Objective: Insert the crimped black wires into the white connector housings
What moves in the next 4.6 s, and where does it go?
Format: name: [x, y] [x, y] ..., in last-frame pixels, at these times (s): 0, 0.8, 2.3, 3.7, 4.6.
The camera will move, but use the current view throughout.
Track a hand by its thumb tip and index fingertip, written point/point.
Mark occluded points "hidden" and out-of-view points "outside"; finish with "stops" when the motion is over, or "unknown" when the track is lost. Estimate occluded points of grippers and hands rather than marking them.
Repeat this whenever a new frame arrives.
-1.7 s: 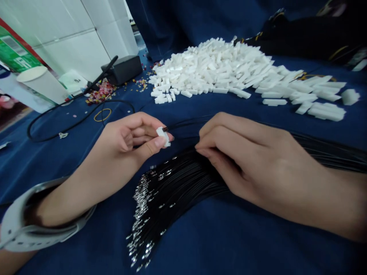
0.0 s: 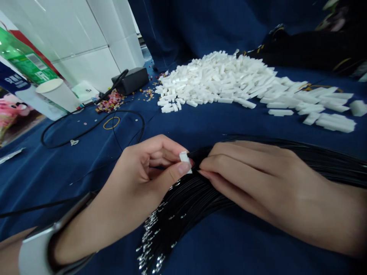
white connector housing: [186, 162] [176, 150] [180, 156] [175, 150] [175, 150]
left hand: [191, 163]/[190, 162] [188, 157]/[180, 147] [193, 163]/[186, 151] [184, 152]/[179, 145] [186, 151]/[179, 144]
right hand: [211, 169]/[206, 173] [207, 190]/[206, 182] [219, 172]/[215, 187] unknown

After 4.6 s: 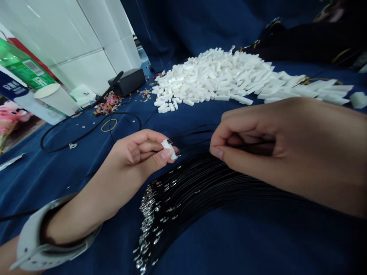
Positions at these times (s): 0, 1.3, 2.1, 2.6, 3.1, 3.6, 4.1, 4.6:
white connector housing: [169, 150] [179, 159] [156, 131] [153, 125] [157, 136] [169, 150] [171, 155] [175, 160]
crimped black wire: [209, 150] [195, 165] [209, 120] [197, 103] hidden hidden hidden hidden
crimped black wire: hidden hidden hidden hidden hidden [199, 174] [199, 165] [198, 158]
left hand: [180, 150]/[173, 143] [194, 163]/[187, 157] [163, 135]/[157, 120] [157, 129]/[149, 121] [173, 142]/[164, 128] [179, 153]/[177, 149] [183, 156]/[178, 151] [186, 162]/[180, 157]
right hand: [217, 144]/[220, 156] [200, 160]/[207, 173] unknown

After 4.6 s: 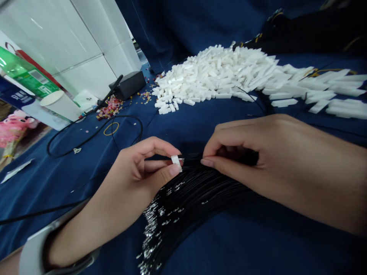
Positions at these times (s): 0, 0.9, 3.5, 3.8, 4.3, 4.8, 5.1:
white connector housing: [177, 163] [176, 161] [179, 162] [180, 162] [181, 164] [174, 153] [172, 152]
crimped black wire: [201, 160] [201, 165] [203, 158] [202, 159] [195, 158] [192, 150] hidden
left hand: [188, 164]/[182, 159] [188, 164]/[184, 159] [185, 164]/[186, 158] [186, 164]/[187, 158] [187, 168]/[192, 162] [183, 160]/[182, 151] [179, 154]/[177, 145]
right hand: [207, 153]/[209, 169] [209, 154]/[214, 171] [220, 146]/[213, 155] [215, 151]/[213, 156] [217, 162]/[209, 168] [211, 158]/[205, 167] [201, 167]/[203, 173]

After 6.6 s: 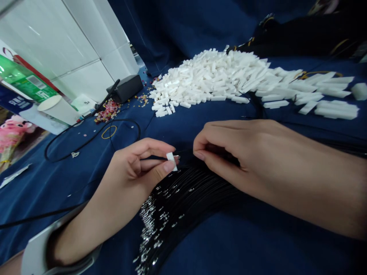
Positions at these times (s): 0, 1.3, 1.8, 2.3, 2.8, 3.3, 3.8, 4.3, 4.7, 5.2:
white connector housing: [171, 161] [169, 157] [170, 161] [167, 158] [160, 152] [162, 155] [163, 155] [163, 155] [174, 163] [171, 159]
crimped black wire: hidden hidden [194, 177] [190, 160] [196, 157] [196, 159] [197, 160] [196, 161] [190, 168] [184, 165]
left hand: [180, 160]/[177, 153] [178, 160]/[178, 152] [180, 160]/[177, 151] [175, 160]/[172, 147] [170, 151]/[165, 141] [170, 155]/[168, 145] [171, 154]/[168, 144] [172, 154]/[169, 145] [186, 164]/[180, 153] [185, 159]/[178, 149]
right hand: [203, 150]/[208, 161] [202, 175]/[207, 188] [200, 163]/[208, 180] [205, 158]/[201, 164] [204, 152]/[207, 159] [203, 154]/[209, 160] [205, 157]/[211, 162] [204, 156]/[208, 164] [202, 161]/[198, 170] [207, 166]/[190, 172]

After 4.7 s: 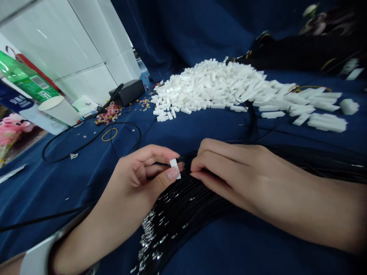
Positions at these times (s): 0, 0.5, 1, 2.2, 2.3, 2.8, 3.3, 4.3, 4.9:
white connector housing: [175, 169] [174, 165] [178, 168] [168, 161] [167, 160] [168, 162] [168, 161] [172, 162] [167, 161]
crimped black wire: hidden hidden hidden [209, 178] [207, 161] [201, 164] [199, 165] hidden hidden
left hand: [188, 170]/[182, 159] [187, 165]/[180, 155] [194, 176]/[185, 160] [176, 160]/[171, 152] [175, 159]/[171, 150] [177, 163]/[172, 152] [176, 161]/[172, 151] [184, 170]/[178, 155] [180, 167]/[176, 152]
right hand: [202, 167]/[198, 176] [208, 172]/[191, 177] [204, 174]/[211, 189] [217, 157]/[224, 174] [216, 153]/[223, 167] [208, 151]/[213, 167] [207, 157]/[209, 170] [201, 176]/[194, 187] [196, 167]/[191, 170]

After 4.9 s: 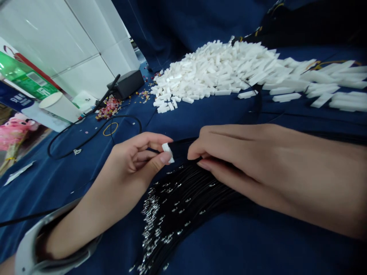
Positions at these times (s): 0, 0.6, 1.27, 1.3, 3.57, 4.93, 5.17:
white connector housing: hidden hidden hidden hidden hidden [190, 96] [188, 119]
crimped black wire: [196, 161] [198, 145] [196, 149] [195, 149] hidden hidden hidden
left hand: [182, 158]/[177, 143] [173, 147]/[170, 140] [176, 151]/[171, 145] [177, 151]/[172, 145] [169, 124]/[173, 120] [173, 106]/[189, 97] [179, 117]/[194, 105]
right hand: [199, 157]/[194, 161] [203, 132]/[205, 144] [202, 146]/[206, 152] [202, 147]/[205, 153] [239, 182]/[205, 161] unknown

